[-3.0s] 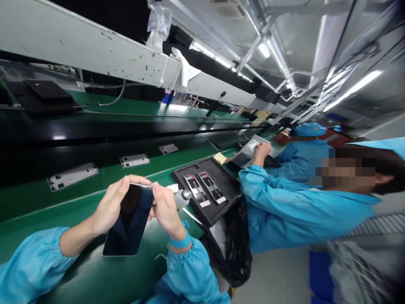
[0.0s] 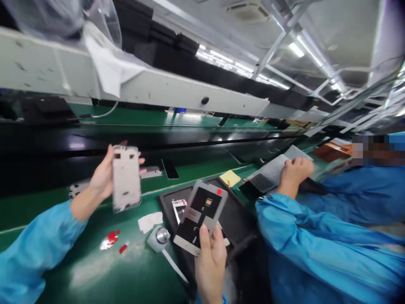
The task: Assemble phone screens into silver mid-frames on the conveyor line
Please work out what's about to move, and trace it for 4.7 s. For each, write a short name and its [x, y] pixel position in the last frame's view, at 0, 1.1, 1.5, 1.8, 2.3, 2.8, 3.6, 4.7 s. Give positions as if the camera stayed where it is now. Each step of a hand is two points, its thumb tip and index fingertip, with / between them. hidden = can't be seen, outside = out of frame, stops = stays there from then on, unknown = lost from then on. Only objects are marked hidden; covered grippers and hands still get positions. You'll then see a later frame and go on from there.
silver phone mid-frame: [126, 178] [31, 245] [20, 282] outside [22, 241] [19, 242] [43, 248] [51, 292]
phone screen panel: [201, 217] [84, 174] [108, 198] [158, 221] [111, 242] [107, 248] [91, 229] [65, 284]
left hand: [113, 146]/[132, 146] [7, 202]/[64, 189] outside/[71, 210] outside outside/[5, 182] outside outside/[10, 207] [16, 236]/[63, 228]
right hand: [202, 227]/[196, 219] [103, 233]/[108, 241] unknown

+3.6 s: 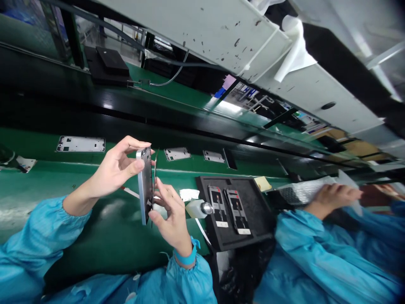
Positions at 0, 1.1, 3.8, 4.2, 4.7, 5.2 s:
silver phone mid-frame: [144, 184] [147, 214] [198, 148] stops
phone screen panel: [154, 182] [147, 214] [198, 148] stops
silver phone mid-frame: [213, 156] [213, 156] [248, 156] [202, 163] [176, 183] [147, 171]
phone screen panel: [218, 206] [218, 206] [231, 210] [252, 207] [195, 166] [170, 136]
left hand: [147, 159]/[150, 148] [168, 172]/[181, 176] [261, 151]/[257, 148] [222, 133]/[227, 138] [180, 187]/[188, 171] [154, 136]/[171, 141]
right hand: [148, 213]/[154, 178] [188, 181]/[166, 200] [240, 211]/[239, 208] [263, 214]/[255, 217] [214, 171]/[210, 159] [179, 182]/[175, 188]

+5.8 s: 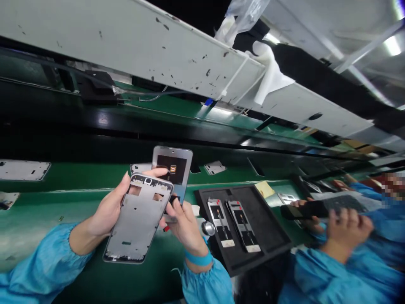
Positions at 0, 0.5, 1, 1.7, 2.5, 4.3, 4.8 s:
silver phone mid-frame: [139, 219] [138, 188] [135, 188] [146, 202] [154, 242] [190, 171] [190, 171]
phone screen panel: [172, 173] [179, 203] [163, 219] [153, 192] [154, 242] [190, 171] [190, 171]
silver phone mid-frame: [215, 167] [215, 167] [215, 167] [215, 167] [215, 167] [215, 167] [227, 161]
phone screen panel: [221, 223] [221, 223] [221, 223] [221, 223] [221, 223] [223, 218] [241, 225]
left hand: [132, 169]/[167, 170] [109, 149]/[138, 144] [106, 148]/[133, 143] [155, 182]/[154, 169] [169, 200]/[178, 205] [204, 148]/[215, 155] unknown
right hand: [178, 201]/[161, 201] [168, 241]/[171, 201] [162, 255]/[163, 212] [143, 230]/[155, 188] [180, 204]/[175, 228] [221, 228]/[230, 225] unknown

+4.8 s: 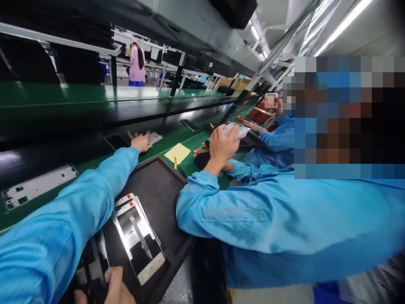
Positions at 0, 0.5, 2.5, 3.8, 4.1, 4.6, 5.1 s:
silver phone mid-frame: [111, 148] [46, 140] outside outside outside hidden hidden
phone screen panel: [88, 269] [99, 281] hidden hidden hidden hidden hidden

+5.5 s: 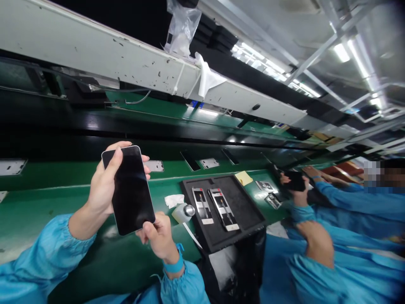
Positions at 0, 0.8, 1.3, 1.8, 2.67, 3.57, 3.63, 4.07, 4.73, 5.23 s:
silver phone mid-frame: [129, 189] [137, 214] [138, 191] [164, 215] hidden [209, 161] stops
phone screen panel: [129, 189] [137, 214] [138, 191] [164, 215] hidden [209, 161] stops
silver phone mid-frame: [209, 163] [209, 163] [209, 163] [209, 163] [209, 163] [277, 156] [280, 155] [197, 218] [166, 213] [121, 182]
phone screen panel: [202, 205] [202, 205] [202, 205] [202, 205] [203, 201] [220, 208] [227, 207] [218, 200] [180, 193] [139, 149]
left hand: [124, 144]/[129, 145] [88, 166]/[142, 167] [109, 138]/[140, 143] [181, 175]/[185, 182] unknown

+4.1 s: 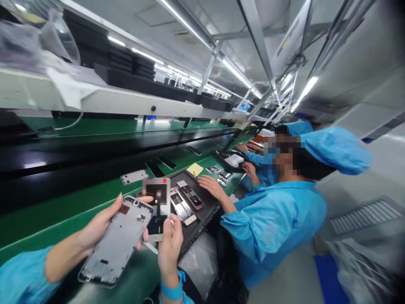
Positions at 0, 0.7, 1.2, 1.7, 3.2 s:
silver phone mid-frame: [117, 241] [115, 238] [52, 230] [54, 262] [70, 230]
phone screen panel: [157, 207] [91, 219] [36, 184] [62, 210] [59, 220]
left hand: [123, 190]/[150, 198] [74, 274]/[98, 220] outside/[45, 180] outside/[56, 205] outside/[13, 194]
right hand: [167, 218]/[163, 214] [86, 212]/[90, 213] [80, 245]/[85, 253] [80, 226]/[60, 229] [19, 280]/[53, 220]

